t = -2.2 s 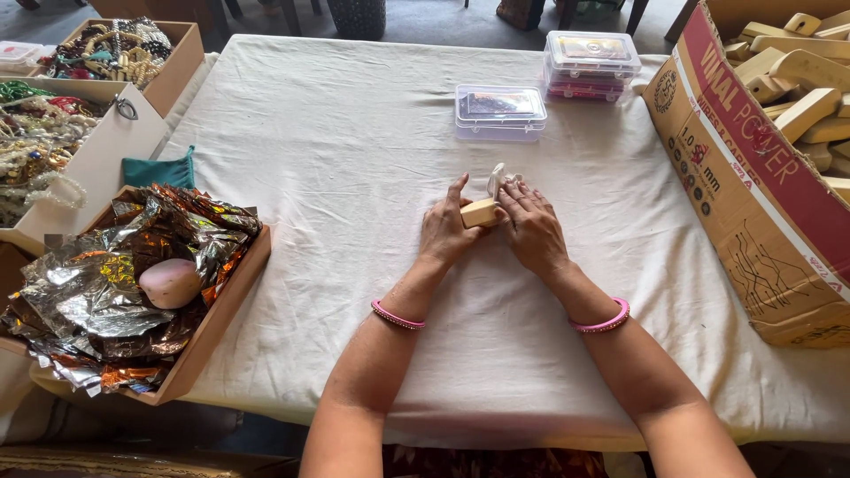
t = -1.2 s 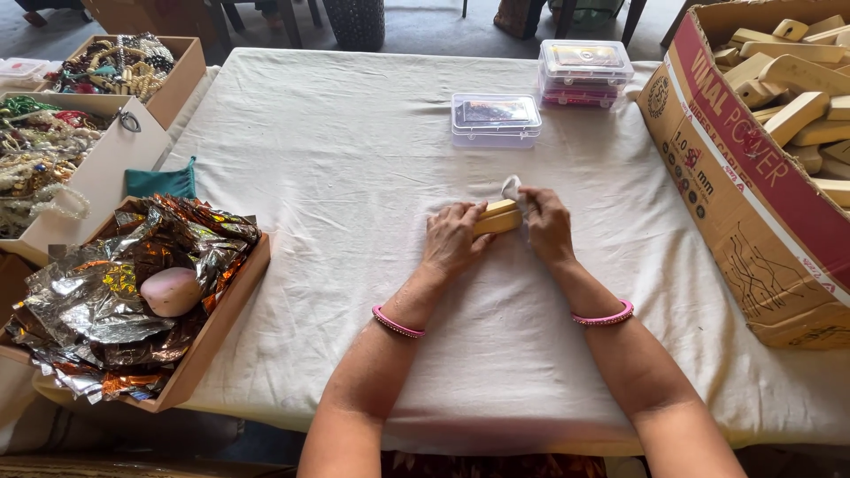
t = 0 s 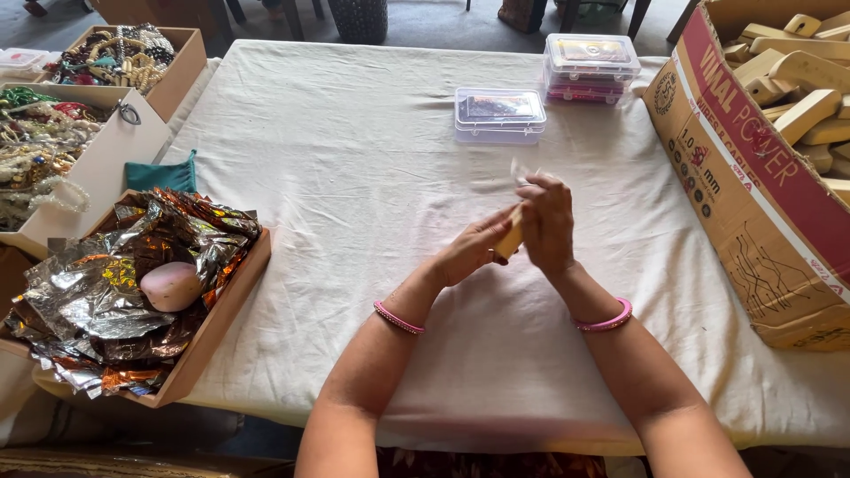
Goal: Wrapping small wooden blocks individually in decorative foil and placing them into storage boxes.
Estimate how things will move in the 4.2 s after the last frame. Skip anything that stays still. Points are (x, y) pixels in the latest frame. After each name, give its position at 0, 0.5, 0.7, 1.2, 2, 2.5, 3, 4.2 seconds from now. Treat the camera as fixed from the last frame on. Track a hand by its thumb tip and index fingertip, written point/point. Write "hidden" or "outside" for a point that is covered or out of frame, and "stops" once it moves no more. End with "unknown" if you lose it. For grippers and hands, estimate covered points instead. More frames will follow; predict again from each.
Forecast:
small wooden block: (510, 235) (485, 211) (476, 197) (499, 219) (518, 219) (479, 209) (476, 193) (479, 216)
small white cloth: (522, 177) (493, 185) (509, 208) (509, 199) (528, 208) (502, 175) (478, 249) (491, 208)
left hand: (505, 221)/(520, 206) (515, 220)/(461, 158) (469, 192)/(440, 170) (508, 217)/(512, 195) (521, 238)/(525, 206) (467, 191)/(492, 182) (431, 182)/(480, 177) (504, 228)/(475, 175)
right hand: (521, 208)/(516, 188) (499, 214)/(491, 194) (513, 200)/(512, 197) (508, 205)/(516, 177) (549, 180)/(499, 190) (467, 240)/(480, 184) (468, 249)/(459, 227) (504, 214)/(498, 199)

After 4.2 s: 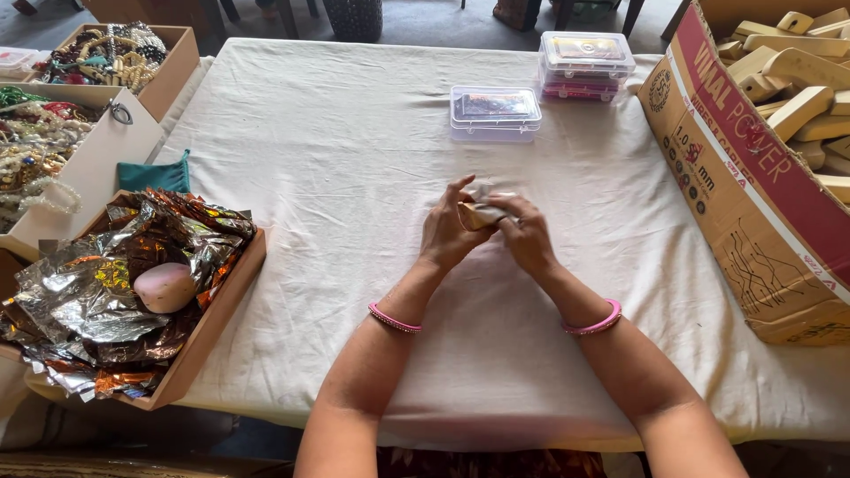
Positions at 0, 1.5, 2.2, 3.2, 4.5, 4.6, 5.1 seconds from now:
small wooden block: (474, 215) (498, 200) (491, 223) (468, 195) (494, 212) (497, 214) (501, 202)
small white cloth: (486, 207) (507, 201) (516, 163) (474, 227) (517, 194) (520, 188) (511, 215)
left hand: (499, 227)/(470, 174) (488, 206)/(485, 175) (481, 204)/(500, 191) (452, 193)/(466, 180) (477, 200)/(498, 195) (484, 202)/(503, 195) (497, 218)/(501, 183)
right hand: (499, 213)/(492, 198) (521, 201)/(517, 176) (491, 212)/(521, 163) (468, 235)/(480, 227) (522, 199)/(519, 191) (528, 194)/(526, 180) (520, 190)/(511, 180)

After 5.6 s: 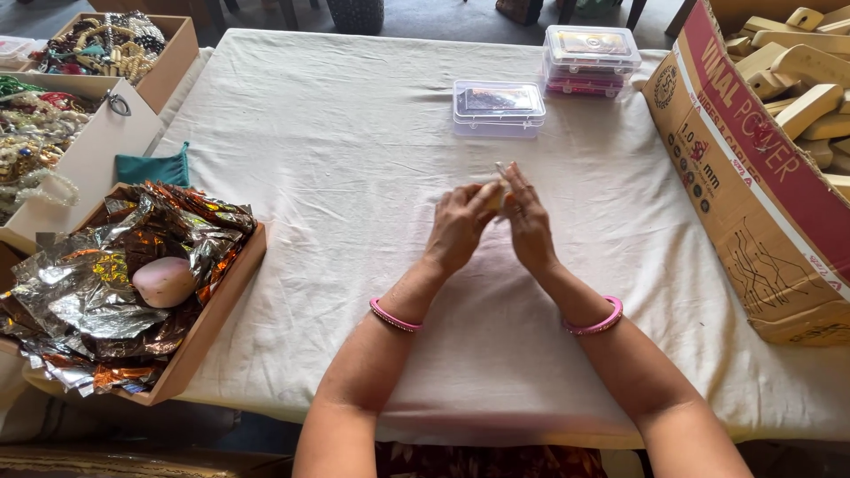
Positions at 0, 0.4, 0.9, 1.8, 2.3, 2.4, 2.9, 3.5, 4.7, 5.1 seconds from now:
small wooden block: (499, 199) (501, 203) (484, 189) (483, 208) (489, 205) (494, 210) (487, 213) (462, 203) (480, 217) (494, 207)
small white cloth: (503, 183) (499, 184) (497, 175) (494, 170) (512, 165) (525, 165) (485, 198) (481, 175) (503, 179) (506, 190)
left hand: (497, 212)/(499, 182) (501, 220)/(511, 190) (481, 203)/(473, 177) (464, 192)/(480, 178) (479, 199)/(490, 181) (500, 222)/(493, 190) (478, 227)/(468, 176) (449, 182)/(471, 173) (481, 199)/(491, 182) (495, 209)/(500, 183)
right hand: (508, 194)/(508, 168) (517, 191)/(511, 177) (503, 197)/(504, 184) (509, 201)/(498, 181) (507, 198)/(501, 181) (530, 190)/(524, 173) (482, 228)/(474, 214) (468, 230)/(464, 203) (510, 200)/(501, 183) (524, 196)/(511, 182)

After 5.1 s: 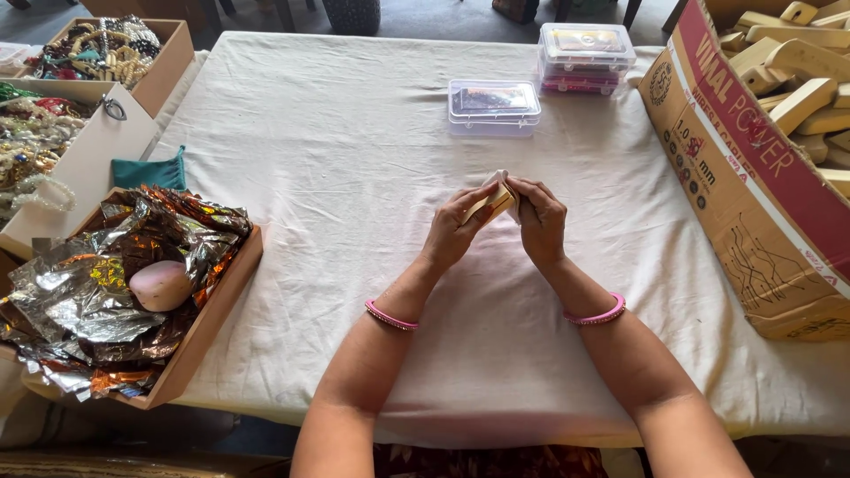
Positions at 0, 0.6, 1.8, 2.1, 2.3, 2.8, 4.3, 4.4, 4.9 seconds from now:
small wooden block: (491, 206) (466, 198) (460, 190) (464, 214) (464, 190) (476, 218) (477, 218) (464, 196) (490, 199)
small white cloth: (503, 189) (486, 175) (458, 204) (473, 194) (451, 218) (490, 187) (504, 167) (477, 193) (505, 191)
left hand: (493, 207)/(497, 181) (449, 184)/(461, 164) (412, 182)/(456, 171) (433, 182)/(473, 178) (420, 180)/(460, 170) (491, 227)/(465, 163) (471, 191)/(485, 176) (454, 186)/(463, 167) (488, 205)/(490, 176)
right hand: (522, 193)/(508, 180) (478, 221)/(481, 185) (456, 242)/(446, 224) (480, 213)/(472, 193) (466, 230)/(453, 216) (489, 216)/(482, 209) (488, 211)/(478, 192) (476, 223)/(463, 213) (518, 196)/(506, 181)

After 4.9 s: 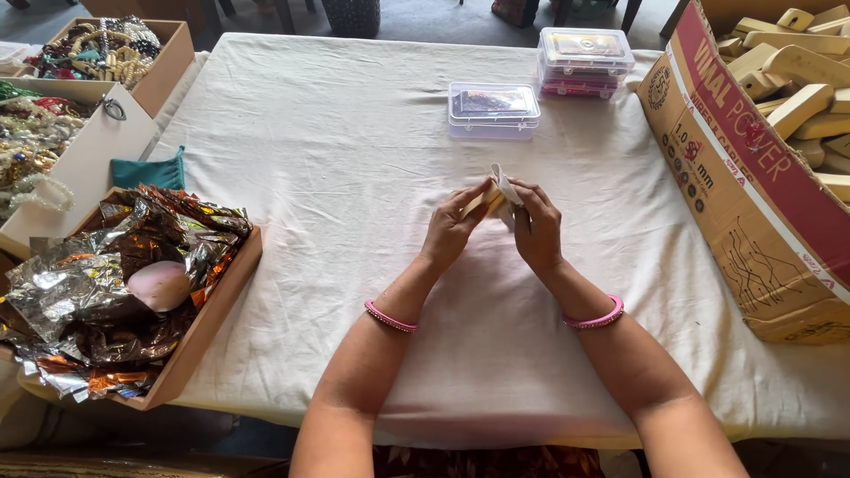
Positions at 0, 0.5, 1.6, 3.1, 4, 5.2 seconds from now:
small wooden block: (490, 200) (492, 208) (477, 222) (452, 226) (465, 219) (465, 219)
small white cloth: (505, 193) (508, 184) (484, 201) (527, 187) stops
silver-gold foil sheet: (77, 287) (77, 287) (77, 287) (77, 287) (103, 231) (213, 186)
smooth pink stone: (158, 285) (158, 285) (158, 285) (158, 285) (161, 255) (166, 253)
left hand: (488, 206)/(490, 178) (489, 205)/(492, 177) (491, 233)/(466, 190) (397, 197)/(383, 178) (198, 268)/(161, 225) (191, 256)/(160, 232)
right hand: (518, 198)/(507, 183) (521, 199)/(509, 174) (490, 220)/(482, 207) (466, 229)/(471, 219) (197, 244)/(171, 245) (293, 154)/(295, 167)

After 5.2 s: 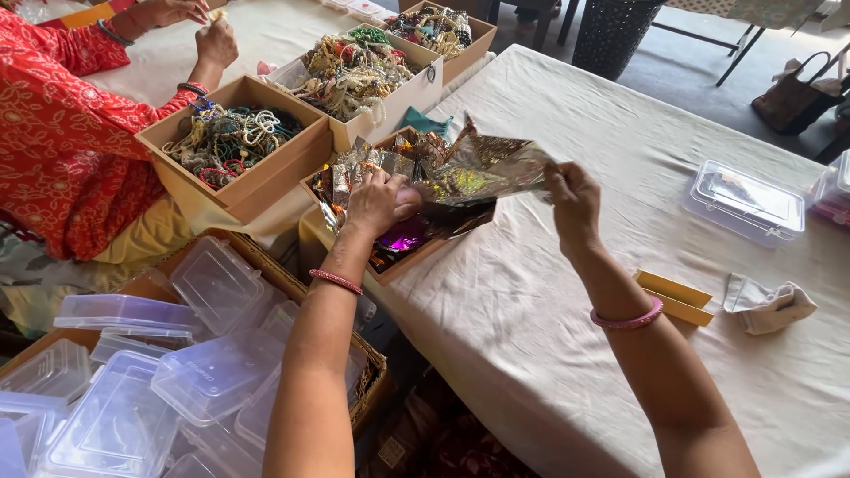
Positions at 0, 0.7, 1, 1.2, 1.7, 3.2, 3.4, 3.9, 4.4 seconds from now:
silver-gold foil sheet: (489, 169) (496, 186) (519, 186) (524, 195) (527, 205) (545, 247) (545, 248) (555, 243) (551, 244)
silver-copper foil sheet: (352, 173) (352, 173) (352, 173) (352, 173) (352, 173) (386, 189) (385, 185) (380, 185) (355, 191)
left hand: (414, 209)/(403, 181) (466, 256)/(460, 211) (452, 251)/(447, 225) (459, 238)/(446, 215) (431, 202)/(430, 194) (375, 181)/(377, 174) (388, 165)/(386, 164) (400, 215)/(399, 191) (386, 192)/(387, 178)
right hand: (550, 169)/(543, 179) (564, 201)/(556, 208) (591, 196)/(586, 197) (604, 203)/(601, 209) (611, 231)/(603, 234) (616, 256)/(616, 258) (615, 257)/(614, 259) (615, 261)/(614, 264) (607, 261)/(608, 266)

